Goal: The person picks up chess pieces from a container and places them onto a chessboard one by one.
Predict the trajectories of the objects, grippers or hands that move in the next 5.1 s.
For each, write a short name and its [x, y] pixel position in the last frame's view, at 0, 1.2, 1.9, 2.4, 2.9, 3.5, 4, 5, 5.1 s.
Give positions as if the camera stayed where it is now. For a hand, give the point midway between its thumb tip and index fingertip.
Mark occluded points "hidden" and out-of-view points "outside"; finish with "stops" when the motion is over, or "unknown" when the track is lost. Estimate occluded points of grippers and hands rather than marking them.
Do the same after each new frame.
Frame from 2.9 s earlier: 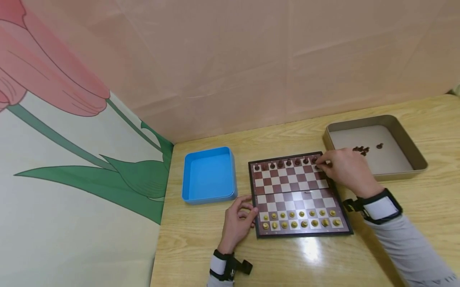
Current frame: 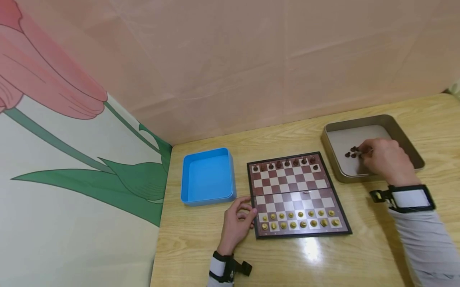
dark brown chess pawn: [360, 154] [357, 149] [321, 155] [311, 160] [308, 165] stops
right hand: [376, 154] [369, 149] [337, 155] [325, 161] [321, 165] stops

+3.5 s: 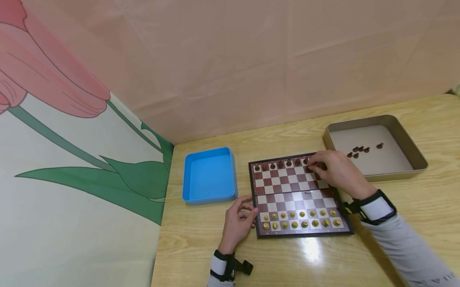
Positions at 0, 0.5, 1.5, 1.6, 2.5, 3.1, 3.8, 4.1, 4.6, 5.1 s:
dark brown chess pawn: [356, 155] [356, 155] [356, 155] [356, 155] hidden hidden [355, 155] [356, 155] [355, 153] [347, 149]
right hand: [321, 167] [321, 168] [322, 168] [321, 168] [336, 156] [356, 150] [368, 156] [371, 157] [370, 155] [359, 148]

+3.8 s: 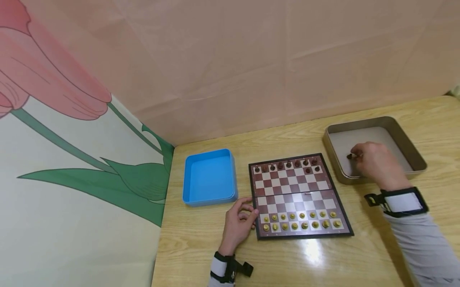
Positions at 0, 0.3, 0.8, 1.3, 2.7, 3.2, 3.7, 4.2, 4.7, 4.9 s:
dark brown chess pawn: [355, 156] [355, 156] [355, 155] [346, 150] [301, 166] [299, 170] stops
right hand: [368, 157] [371, 159] [369, 156] [358, 149] [315, 165] [313, 168] [312, 170] [312, 170] [317, 166] [323, 161]

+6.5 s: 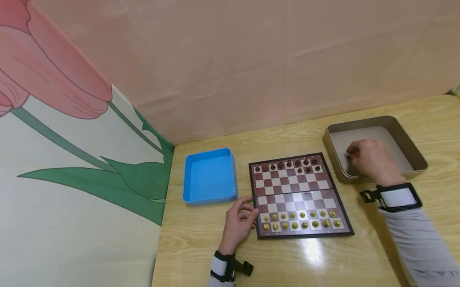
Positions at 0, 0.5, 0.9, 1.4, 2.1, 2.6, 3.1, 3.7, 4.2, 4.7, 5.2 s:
dark brown chess pawn: [349, 155] [347, 150] [326, 150] [303, 155] [289, 167] [289, 171] stops
right hand: [363, 155] [360, 149] [339, 149] [316, 155] [302, 167] [301, 170] [302, 172] [303, 170] [325, 153] [358, 140] [388, 143]

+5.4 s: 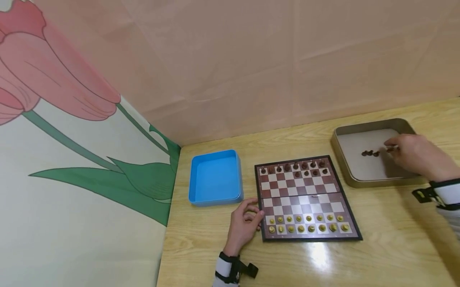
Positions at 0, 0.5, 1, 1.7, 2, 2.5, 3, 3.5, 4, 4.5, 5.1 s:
dark brown chess pawn: [390, 150] [389, 153] [385, 146] [339, 147] [321, 152] [300, 160] [289, 166] [288, 171] [288, 175] stops
right hand: [403, 149] [405, 153] [401, 146] [355, 146] [336, 152] [313, 160] [305, 167] [301, 171] [300, 175] [300, 174] [324, 160]

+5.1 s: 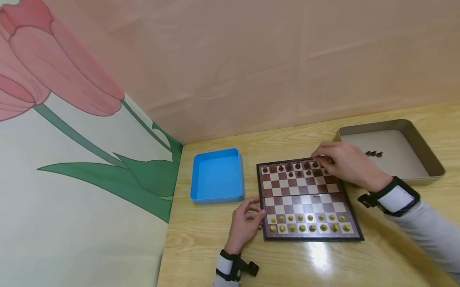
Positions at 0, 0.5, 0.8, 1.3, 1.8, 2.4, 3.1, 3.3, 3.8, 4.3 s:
dark brown chess pawn: [379, 154] [379, 154] [379, 154] [379, 154] [379, 153] [378, 154] [376, 147] [371, 144] [343, 146] [305, 156]
right hand: [327, 160] [360, 152] [374, 150] [387, 152] [392, 154] [392, 155] [391, 147] [386, 143] [358, 145] [319, 158]

